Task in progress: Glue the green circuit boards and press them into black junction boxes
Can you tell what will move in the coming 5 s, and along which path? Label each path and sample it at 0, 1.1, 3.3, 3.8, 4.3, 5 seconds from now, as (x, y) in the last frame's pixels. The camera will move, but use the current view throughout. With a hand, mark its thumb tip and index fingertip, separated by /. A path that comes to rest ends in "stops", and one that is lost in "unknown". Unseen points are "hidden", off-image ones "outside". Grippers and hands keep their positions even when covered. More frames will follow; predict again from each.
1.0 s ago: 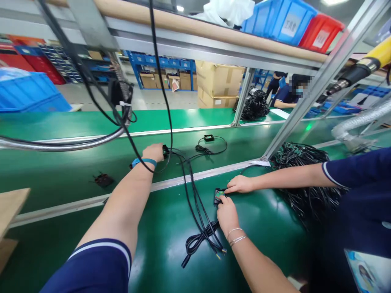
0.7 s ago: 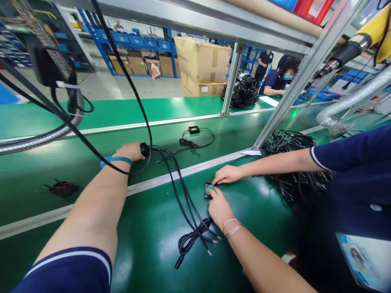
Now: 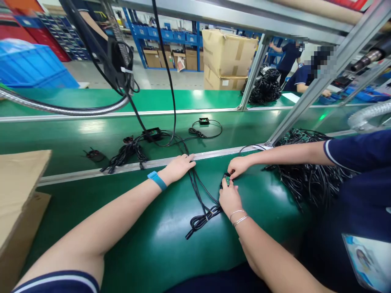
black junction box with green circuit board and cable: (227, 180) (227, 180) (227, 180) (227, 180) (215, 189) (216, 192)
left hand: (188, 166)/(193, 167) (198, 142)/(198, 129) unknown

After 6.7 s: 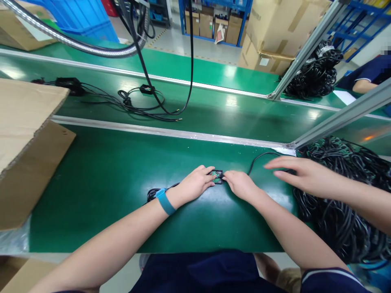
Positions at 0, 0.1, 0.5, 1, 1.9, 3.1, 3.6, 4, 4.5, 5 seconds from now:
left hand: (215, 183)/(217, 180) (215, 183)/(216, 181) (216, 183)/(217, 180) (215, 183)/(215, 181) (215, 184)/(215, 181) (205, 180)/(203, 183) (205, 177)/(204, 182) (203, 178)/(202, 184) (213, 188)/(214, 164) (213, 185)/(215, 175)

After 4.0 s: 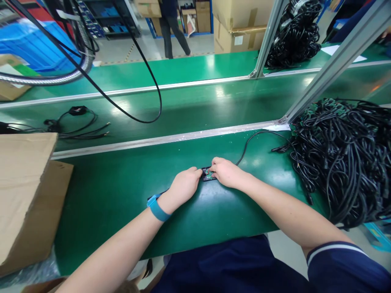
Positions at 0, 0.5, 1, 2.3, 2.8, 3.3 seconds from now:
black junction box with green circuit board and cable: (208, 173) (207, 173) (207, 174) (210, 172) (180, 120) (174, 117)
left hand: (199, 175)/(199, 181) (210, 182)/(204, 159) (209, 179)/(209, 169) (205, 177)/(205, 166) (180, 125)/(177, 116) (175, 127)/(169, 121)
right hand: (213, 174)/(210, 174) (212, 180)/(204, 174) (213, 182)/(204, 173) (230, 174)/(222, 157) (242, 111)/(232, 101) (229, 124)/(229, 122)

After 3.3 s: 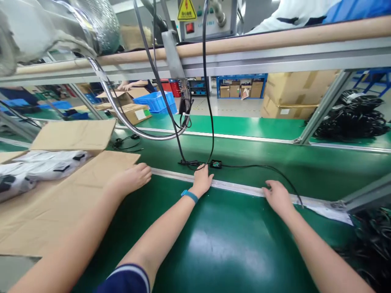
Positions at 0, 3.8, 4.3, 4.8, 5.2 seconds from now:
black junction box with green circuit board and cable: (215, 164) (184, 225) stops
left hand: (213, 174)/(210, 167) (204, 207)/(206, 207) outside outside outside

